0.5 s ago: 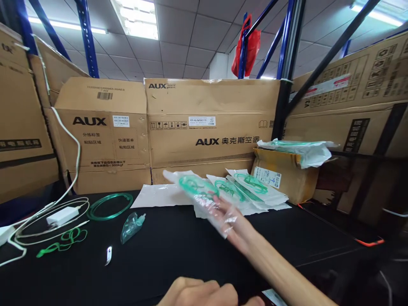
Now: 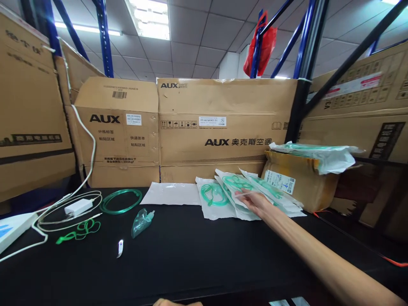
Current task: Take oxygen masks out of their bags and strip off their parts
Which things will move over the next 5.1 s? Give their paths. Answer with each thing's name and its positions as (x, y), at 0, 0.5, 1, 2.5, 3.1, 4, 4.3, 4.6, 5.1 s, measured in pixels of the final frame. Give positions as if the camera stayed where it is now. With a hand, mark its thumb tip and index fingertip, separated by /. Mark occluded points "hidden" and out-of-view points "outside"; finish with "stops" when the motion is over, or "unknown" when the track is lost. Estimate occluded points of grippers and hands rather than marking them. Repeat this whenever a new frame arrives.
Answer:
clear green oxygen mask: (142, 222) (142, 222) (142, 222) (190, 240) (191, 239) (195, 230) (199, 219) (201, 213) (197, 219)
small metal nose clip: (120, 248) (120, 248) (121, 246) (175, 220) (177, 228) (182, 212) (186, 203) (189, 199) (187, 210)
right hand: (241, 182)/(238, 183) (247, 200)/(241, 194) (160, 231)/(146, 219) (184, 229)/(179, 228) (185, 229)/(177, 226) (187, 219)/(180, 222) (186, 223)/(184, 209) (191, 219)/(190, 201) (186, 217)/(180, 204)

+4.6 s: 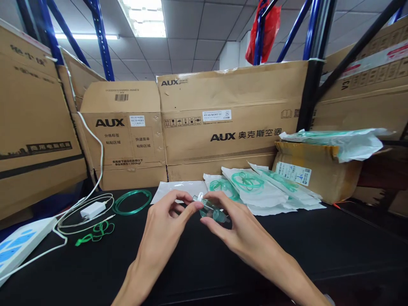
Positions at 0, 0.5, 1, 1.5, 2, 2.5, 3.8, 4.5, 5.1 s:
clear green oxygen mask: (214, 212) (209, 219) (208, 217) (202, 217) (207, 211) (204, 206) (206, 212) (208, 215) (203, 213)
small metal nose clip: (200, 198) (198, 210) (203, 212) (205, 213) (194, 203) (195, 198) (201, 204) (204, 208) hidden
left hand: (201, 202)/(194, 205) (202, 201)/(195, 222) (209, 222)/(214, 225) (206, 223)/(212, 240) (197, 206)/(194, 224) (196, 199)/(196, 206) (195, 202)/(199, 207) (197, 208)/(204, 208) (200, 217)/(206, 210)
right hand: (203, 219)/(201, 201) (198, 218)/(191, 204) (203, 215)/(190, 203) (204, 222)/(191, 205) (195, 215)/(192, 193) (206, 194)/(196, 193) (203, 206)/(202, 205) (204, 213)/(204, 216) (207, 224)/(207, 222)

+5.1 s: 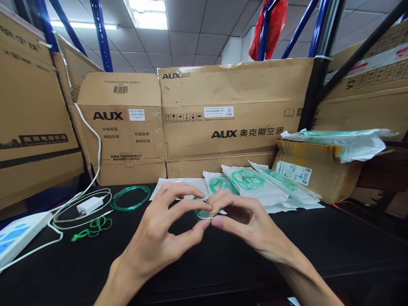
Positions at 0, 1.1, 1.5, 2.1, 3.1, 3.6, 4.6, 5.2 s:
clear green oxygen mask: (207, 210) (208, 222) (210, 224) (208, 226) (218, 246) (214, 239) (215, 230) (212, 227)
small metal nose clip: hidden hidden (204, 206) (205, 209) hidden hidden (204, 215) hidden
left hand: (203, 214)/(210, 207) (202, 227)/(206, 238) (203, 233)/(208, 229) (200, 230)/(207, 240) (218, 251)/(213, 247) (207, 240)/(209, 248) (201, 238)/(213, 239) (198, 238)/(207, 241)
right hand: (211, 221)/(210, 220) (209, 238)/(209, 237) (211, 242)/(213, 236) (211, 240)/(207, 245) (220, 268)/(213, 271) (214, 260)/(214, 257) (224, 243)/(209, 240) (218, 243)/(209, 251)

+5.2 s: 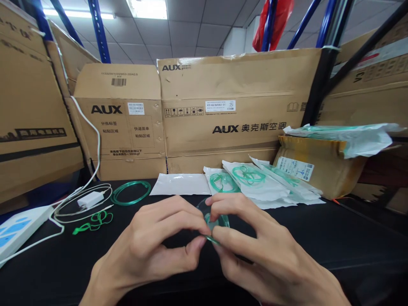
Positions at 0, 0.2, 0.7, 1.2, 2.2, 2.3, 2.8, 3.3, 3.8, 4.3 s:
clear green oxygen mask: (214, 221) (214, 222) (217, 226) (218, 222) (207, 232) (206, 230) (206, 221) (203, 224) stops
left hand: (200, 232)/(209, 235) (203, 236)/(213, 240) (207, 238)/(215, 248) (208, 231)/(217, 239) (198, 234)/(209, 238) (195, 232)/(205, 235) (200, 234)/(200, 228) (199, 232)/(205, 233) (197, 233)/(198, 240) (198, 232)/(201, 239)
right hand: (221, 237)/(212, 246) (223, 235)/(215, 252) (229, 238)/(219, 259) (225, 237)/(222, 251) (218, 244)/(213, 253) (215, 243)/(211, 247) (208, 239)/(202, 212) (213, 228)/(209, 233) (207, 237)/(205, 236) (208, 232)/(205, 240)

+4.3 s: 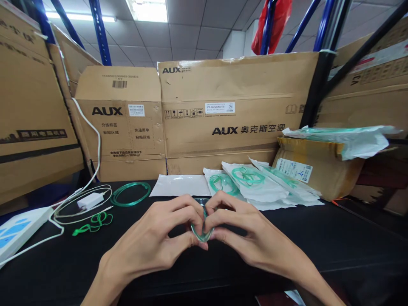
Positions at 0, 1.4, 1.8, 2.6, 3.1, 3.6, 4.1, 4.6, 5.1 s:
clear green oxygen mask: (202, 223) (204, 217) (212, 215) (212, 222) (223, 218) (223, 218) (223, 218) (220, 219) (217, 220)
small metal nose clip: hidden (194, 209) (200, 208) (204, 219) hidden hidden hidden hidden (206, 220)
green elastic strap: (94, 224) (94, 224) (118, 221) (185, 234) (182, 238) (181, 242) (176, 237) (193, 229) (200, 222)
left hand: (198, 233)/(200, 240) (163, 197)/(162, 198) (124, 211)/(124, 218) (182, 240)/(186, 234) (167, 240)/(174, 240) (155, 237)/(164, 238) (143, 230)/(151, 230) (202, 236)/(205, 230) (202, 224)/(201, 225)
right hand: (208, 232)/(204, 241) (205, 225)/(196, 202) (211, 224)/(204, 200) (214, 220)/(204, 210) (203, 247)/(197, 248) (208, 249)/(204, 254) (213, 240)/(203, 247) (207, 232)/(195, 230) (213, 227)/(210, 204)

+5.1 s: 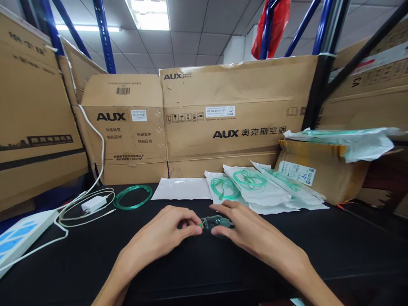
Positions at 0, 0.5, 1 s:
clear green oxygen mask: (217, 224) (217, 194) (213, 199)
green elastic strap: (200, 226) (181, 234) (178, 237)
left hand: (202, 228)/(202, 229) (202, 211)/(206, 211) (201, 210)/(208, 209)
right hand: (214, 231)/(210, 208) (214, 196)/(212, 185) (211, 200)/(209, 189)

